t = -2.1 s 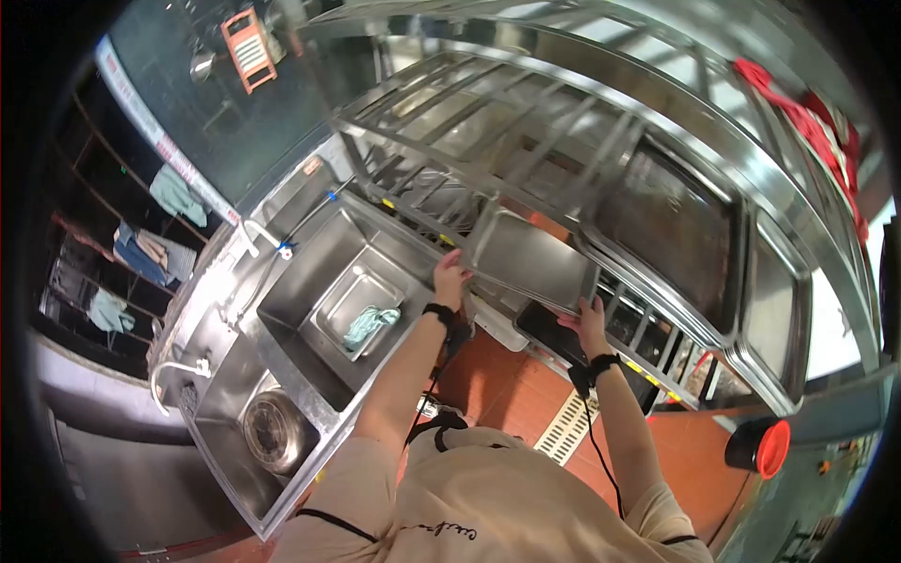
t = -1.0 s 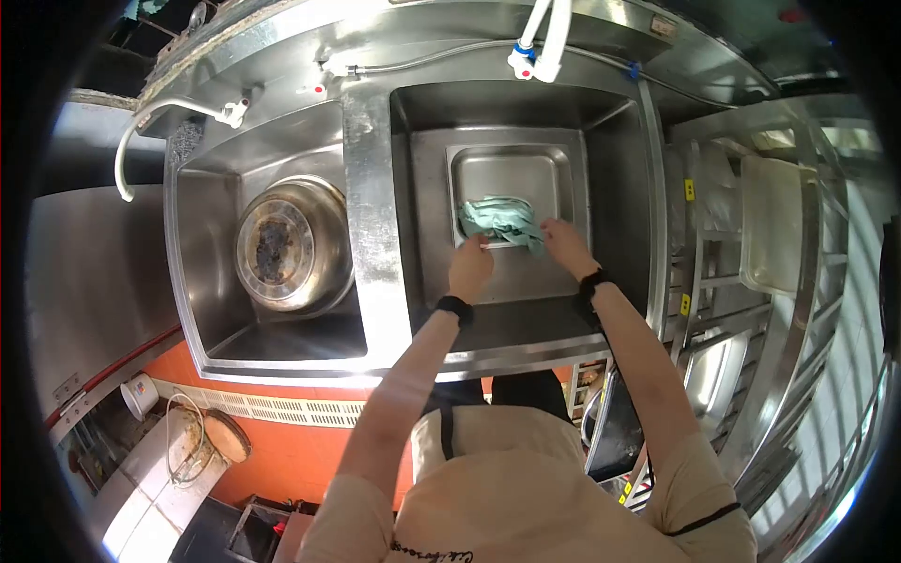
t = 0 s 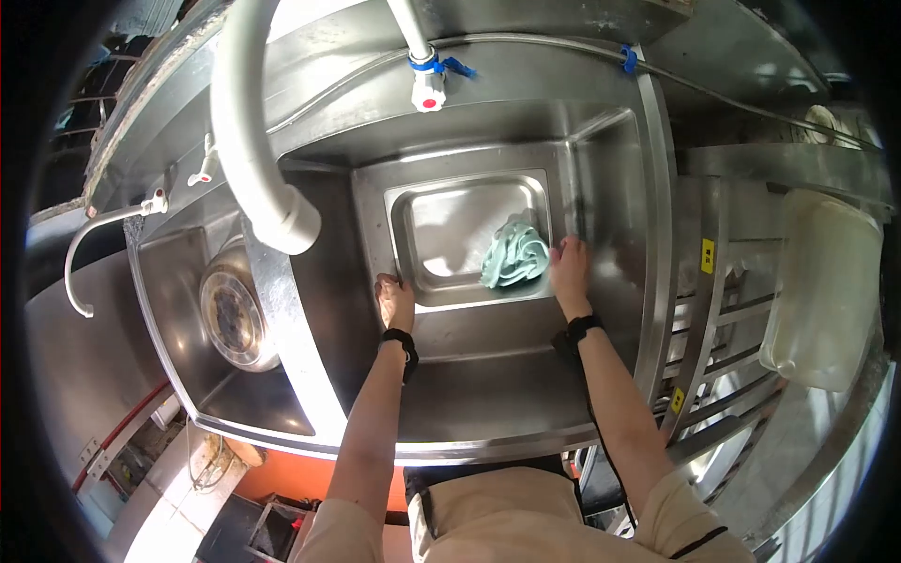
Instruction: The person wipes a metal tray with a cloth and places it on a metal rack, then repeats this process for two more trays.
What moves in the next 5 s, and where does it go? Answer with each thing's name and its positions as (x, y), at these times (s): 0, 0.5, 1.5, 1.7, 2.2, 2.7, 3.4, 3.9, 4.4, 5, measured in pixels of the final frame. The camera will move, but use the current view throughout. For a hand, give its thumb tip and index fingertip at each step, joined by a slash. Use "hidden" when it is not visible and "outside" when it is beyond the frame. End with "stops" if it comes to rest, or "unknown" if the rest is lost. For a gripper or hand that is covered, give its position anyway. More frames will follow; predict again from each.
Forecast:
rectangular steel tray: (470, 239) (472, 240) (473, 241) (472, 241) (473, 252) (382, 384) (297, 467) (300, 524) (312, 525) (296, 507)
light green cloth: (514, 255) (514, 255) (514, 255) (514, 255) (514, 255) (514, 255) (307, 538) outside outside outside
left hand: (405, 283)/(393, 278) (410, 286)/(398, 285) (406, 287)/(393, 283) (405, 288)/(392, 283) (392, 307)/(388, 295) (337, 470)/(311, 429) (268, 550)/(253, 507) outside outside/(289, 555) (284, 558)/(280, 535)
right hand: (550, 249)/(563, 240) (546, 254)/(558, 252) (544, 256)/(556, 257) (545, 256)/(558, 257) (564, 261)/(572, 267) (467, 445)/(483, 434) (307, 537)/(270, 524) outside outside outside

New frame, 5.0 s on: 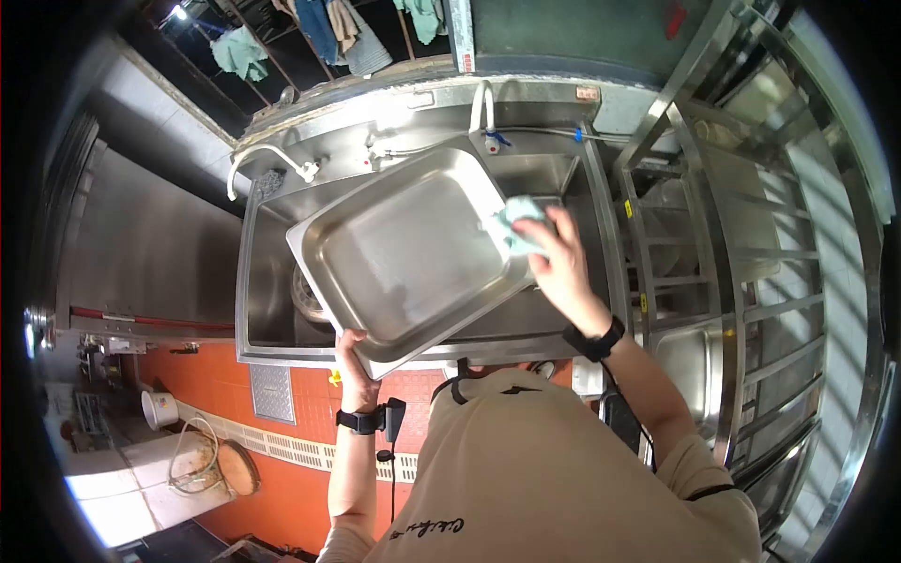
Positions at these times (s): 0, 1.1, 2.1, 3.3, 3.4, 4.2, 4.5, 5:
rectangular steel tray: (410, 259) (464, 247) (478, 269) (464, 250) (465, 250) (413, 251) (444, 252) (437, 253)
light green cloth: (520, 225) (337, 204) (415, 227) (388, 212) (383, 254) (485, 257) (438, 204) (454, 276)
left hand: (354, 333)/(359, 319) (403, 327)/(380, 285) (405, 311)/(400, 290) (396, 299)/(387, 267) (383, 298)/(387, 280) (372, 310)/(351, 274) (398, 317)/(372, 270) (394, 325)/(364, 272)
right hand: (539, 249)/(522, 224) (366, 222)/(340, 196) (418, 228)/(435, 206) (386, 223)/(389, 198) (382, 261)/(386, 235) (496, 267)/(482, 252) (440, 230)/(437, 205) (469, 277)/(454, 259)

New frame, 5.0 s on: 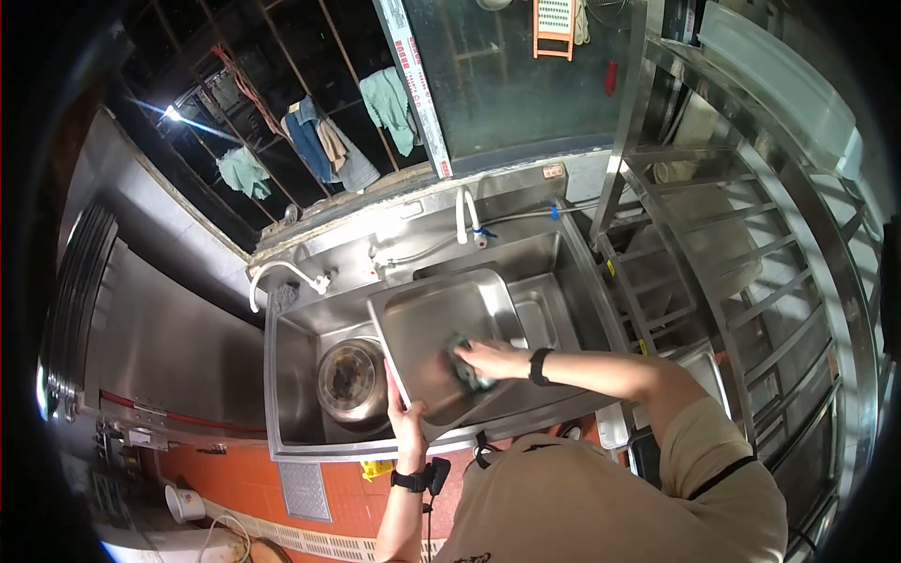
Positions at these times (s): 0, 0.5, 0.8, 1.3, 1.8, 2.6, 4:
rectangular steel tray: (448, 345) (442, 341) (401, 296) (442, 292) (464, 353) (430, 350) (388, 337)
light green cloth: (466, 362) (506, 365) (551, 276) (437, 290) (446, 293) (487, 243) (471, 320)
left hand: (421, 408)/(389, 368) (415, 404)/(382, 365) (376, 387)/(385, 371) (436, 380)/(453, 368) (437, 411)/(454, 405) (371, 409)/(394, 427) (363, 396)/(387, 373)
right hand: (479, 361)/(464, 348) (511, 366)/(500, 362) (562, 302)/(568, 274) (458, 325)/(438, 287) (461, 296)/(449, 271) (496, 263)/(499, 235) (497, 343)/(480, 313)

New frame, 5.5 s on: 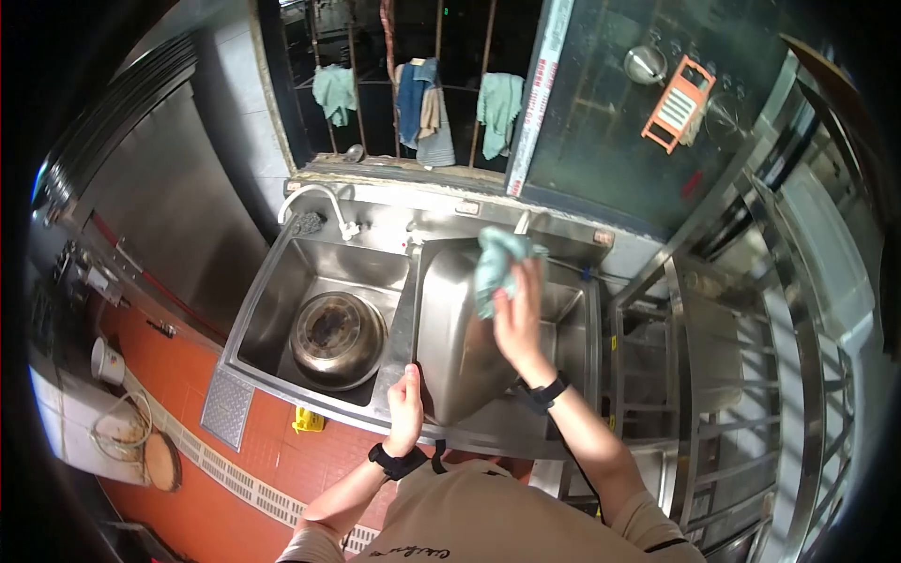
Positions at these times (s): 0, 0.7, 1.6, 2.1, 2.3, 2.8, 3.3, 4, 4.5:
rectangular steel tray: (467, 331) (410, 307) (446, 359) (521, 412) (548, 453) (647, 504) (636, 501) (645, 490) (645, 490)
light green cloth: (503, 267) (514, 390) (516, 399) (555, 479) (568, 528) (597, 544) (617, 554) (559, 427) (472, 370)
left hand: (409, 367)/(415, 395) (377, 385)/(374, 379) (412, 421)/(419, 408) (446, 395)/(452, 383) (489, 415)/(495, 398) (653, 452)/(662, 442) (636, 455)/(644, 443) (546, 411)/(553, 428) (474, 382)/(469, 367)
right hand: (497, 291)/(513, 260) (522, 368)/(514, 369) (509, 408)/(503, 396) (546, 484)/(569, 472) (557, 529)/(572, 522) outside (615, 556)/(624, 555) (564, 419)/(582, 408) (482, 369)/(472, 367)

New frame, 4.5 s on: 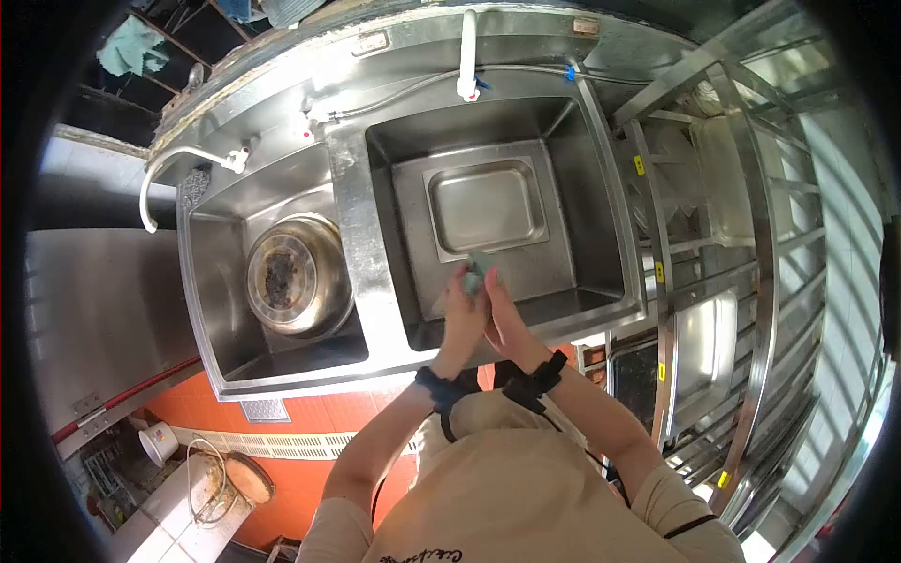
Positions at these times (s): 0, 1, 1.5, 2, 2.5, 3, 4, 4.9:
rectangular steel tray: (486, 208) (486, 201) (486, 201) (486, 202) (484, 205) (488, 198) (474, 273) (494, 301)
light green cloth: (473, 276) (543, 224) (544, 223) (545, 224) (545, 229) (548, 223) (341, 433) (279, 290)
left hand: (481, 290)/(466, 267) (440, 245)/(426, 247) (441, 243)/(432, 244) (440, 242)/(429, 244) (438, 243)/(429, 241) (448, 230)/(437, 226) (393, 367)/(384, 342) (426, 409)/(383, 359)
right hand: (487, 276)/(471, 273) (539, 215)/(549, 207) (539, 211)/(545, 212) (540, 213)/(546, 213) (537, 217)/(548, 212) (543, 212)/(552, 205) (356, 441)/(329, 431) (278, 321)/(291, 293)

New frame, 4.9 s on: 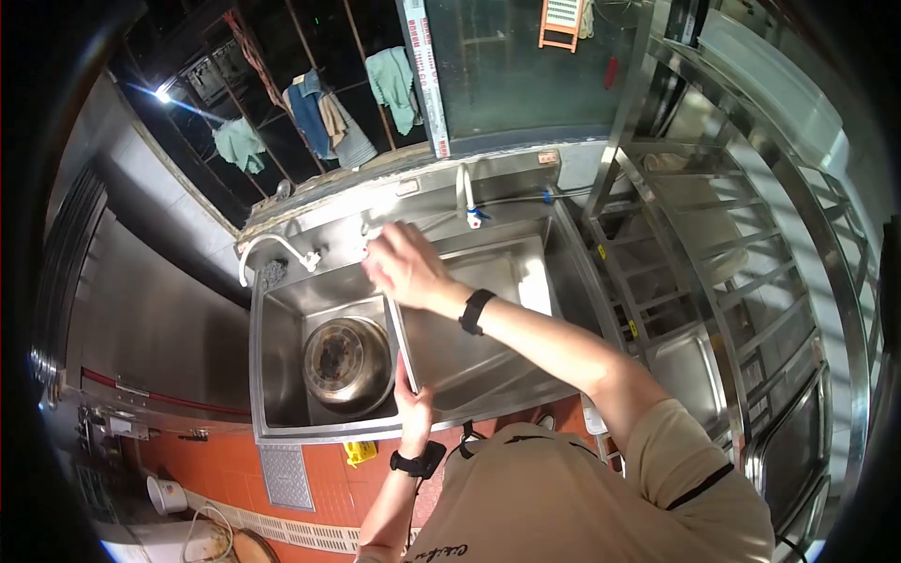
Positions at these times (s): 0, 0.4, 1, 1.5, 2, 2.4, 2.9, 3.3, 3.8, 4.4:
rectangular steel tray: (472, 312) (448, 327) (411, 321) (400, 313) (388, 303) (360, 294) (385, 309) (441, 319) (437, 320) (409, 323)
light green cloth: (373, 253) (515, 248) (524, 324) (506, 282) (503, 246) (433, 356) (460, 333) (396, 295) (394, 359) (438, 345)
left hand: (430, 386)/(407, 350) (406, 393)/(381, 360) (370, 401)/(362, 381) (364, 398)/(358, 381) (374, 371)/(367, 353) (386, 347)/(371, 340) (375, 378)/(370, 364) (396, 368)/(391, 357) (375, 368)/(385, 350) (373, 371)/(366, 360)
right hand: (369, 265)/(377, 256) (508, 202)/(517, 209) (519, 307)/(523, 291) (492, 272)/(498, 249) (500, 235)/(506, 216) (422, 366)/(431, 341) (446, 320)/(451, 301) (398, 293)/(413, 272) (392, 365)/(383, 337) (450, 365)/(441, 352)

